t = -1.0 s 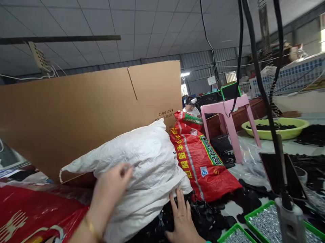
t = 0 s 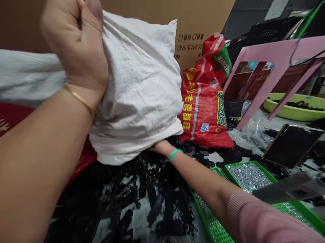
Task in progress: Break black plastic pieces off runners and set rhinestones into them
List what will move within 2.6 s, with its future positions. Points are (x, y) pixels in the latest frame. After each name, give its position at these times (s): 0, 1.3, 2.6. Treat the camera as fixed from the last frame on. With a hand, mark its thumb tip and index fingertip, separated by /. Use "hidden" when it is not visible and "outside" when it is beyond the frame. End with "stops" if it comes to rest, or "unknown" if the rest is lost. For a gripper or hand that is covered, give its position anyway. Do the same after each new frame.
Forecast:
right hand: (146, 149)/(145, 140) (147, 241)/(138, 227) outside/(172, 231)

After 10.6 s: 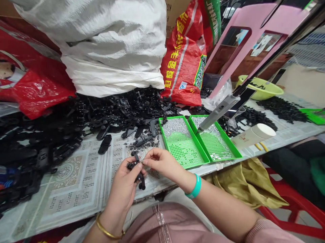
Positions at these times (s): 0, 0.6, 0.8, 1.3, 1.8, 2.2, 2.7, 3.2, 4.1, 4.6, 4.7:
black plastic multi-arm clamp assembly: (137, 170) (139, 173) (139, 172) (137, 174) (138, 175) (140, 176) (140, 177) (140, 177) (128, 167) (132, 164) (133, 164)
left hand: (144, 162)/(137, 159) (142, 163)/(138, 161) (142, 164)/(138, 161) (141, 164)/(138, 163) (142, 164)/(139, 163) (143, 164)/(140, 165) (143, 164)/(142, 165) (143, 165)/(142, 165) (134, 169)/(132, 168) (140, 168)/(138, 160) (139, 168)/(138, 161)
right hand: (142, 162)/(146, 162) (143, 160)/(146, 163) (141, 160)/(145, 163) (137, 161)/(142, 165) (138, 161)/(142, 165) (140, 161)/(143, 165) (142, 161)/(145, 164) (142, 161)/(146, 165) (156, 149)/(156, 151) (138, 167)/(141, 167) (138, 166)/(141, 167)

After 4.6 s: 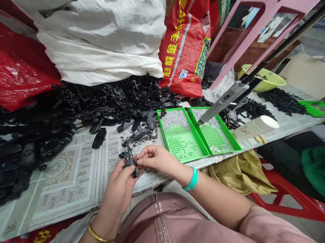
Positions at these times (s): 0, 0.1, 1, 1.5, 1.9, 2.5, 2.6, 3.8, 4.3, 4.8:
black plastic multi-arm clamp assembly: (129, 159) (129, 159) (133, 159) (134, 160) (138, 162) (140, 161) (142, 160) (146, 163) (140, 163) (140, 163)
black oval plastic plate: (99, 138) (99, 138) (99, 138) (99, 138) (99, 138) (100, 134) (97, 133) (127, 161) (129, 165) (132, 164)
left hand: (137, 163)/(135, 155) (137, 163)/(135, 156) (140, 162)/(135, 155) (140, 164)/(137, 157) (143, 166)/(141, 161) (104, 137)/(98, 132) (104, 138)/(101, 134) (128, 156)/(131, 150) (129, 158)/(134, 150) (132, 159)/(135, 151)
right hand: (135, 163)/(138, 162) (135, 162)/(139, 162) (137, 161)/(140, 161) (142, 165)/(142, 164) (142, 156)/(140, 153) (131, 154)/(130, 152) (135, 156)/(133, 152) (138, 153)/(137, 157) (132, 153)/(134, 158) (131, 155)/(133, 157)

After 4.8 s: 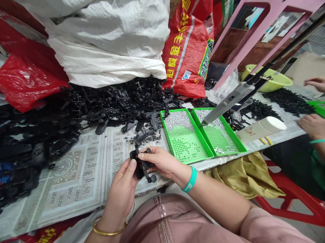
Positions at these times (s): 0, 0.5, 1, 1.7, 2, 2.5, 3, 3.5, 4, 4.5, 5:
black plastic multi-arm clamp assembly: (145, 163) (138, 160) (138, 160) (139, 160) (140, 158) (140, 157) (134, 154) stops
black oval plastic plate: (137, 165) (133, 159) (135, 158) (134, 156) (135, 156) (135, 155) (127, 155) stops
left hand: (137, 159)/(139, 151) (134, 154)/(136, 146) (135, 153)/(137, 146) (133, 151)/(135, 148) (136, 150)/(139, 145) (141, 155)/(139, 146) (137, 154)/(129, 143) (138, 155)/(128, 143) (137, 156)/(124, 141) stops
right hand: (136, 155)/(138, 158) (132, 156)/(136, 154) (133, 155)/(136, 154) (133, 155)/(137, 152) (134, 154)/(139, 153) (134, 154)/(138, 151) (137, 167)/(141, 162) (137, 164)/(144, 162) (139, 164)/(143, 163) (135, 166)/(142, 159) (141, 165)/(143, 159)

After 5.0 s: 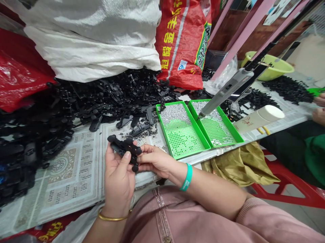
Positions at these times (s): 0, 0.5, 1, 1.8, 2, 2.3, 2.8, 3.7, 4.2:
black plastic multi-arm clamp assembly: (129, 149) (130, 151) (136, 153) (138, 156) (138, 157) (138, 156) (138, 157) (129, 158) (130, 156)
black oval plastic plate: (120, 151) (121, 151) (131, 153) (134, 155) (134, 157) (134, 155) (134, 156) (125, 156) (125, 156)
black plastic cover piece: (150, 115) (150, 115) (150, 115) (150, 115) (150, 115) (150, 115) (150, 115) (145, 118) (141, 120)
left hand: (130, 150)/(115, 137) (131, 150)/(117, 137) (137, 153)/(130, 139) (139, 155)/(129, 144) (140, 156)/(132, 143) (139, 156)/(130, 142) (140, 156)/(131, 143) (135, 156)/(126, 148) (134, 154)/(128, 145)
right hand: (135, 160)/(139, 154) (141, 155)/(140, 150) (136, 151)/(141, 149) (132, 154)/(135, 154) (131, 151)/(134, 153) (131, 151)/(134, 152) (131, 152)/(137, 154) (147, 118)/(150, 113) (144, 121)/(136, 118)

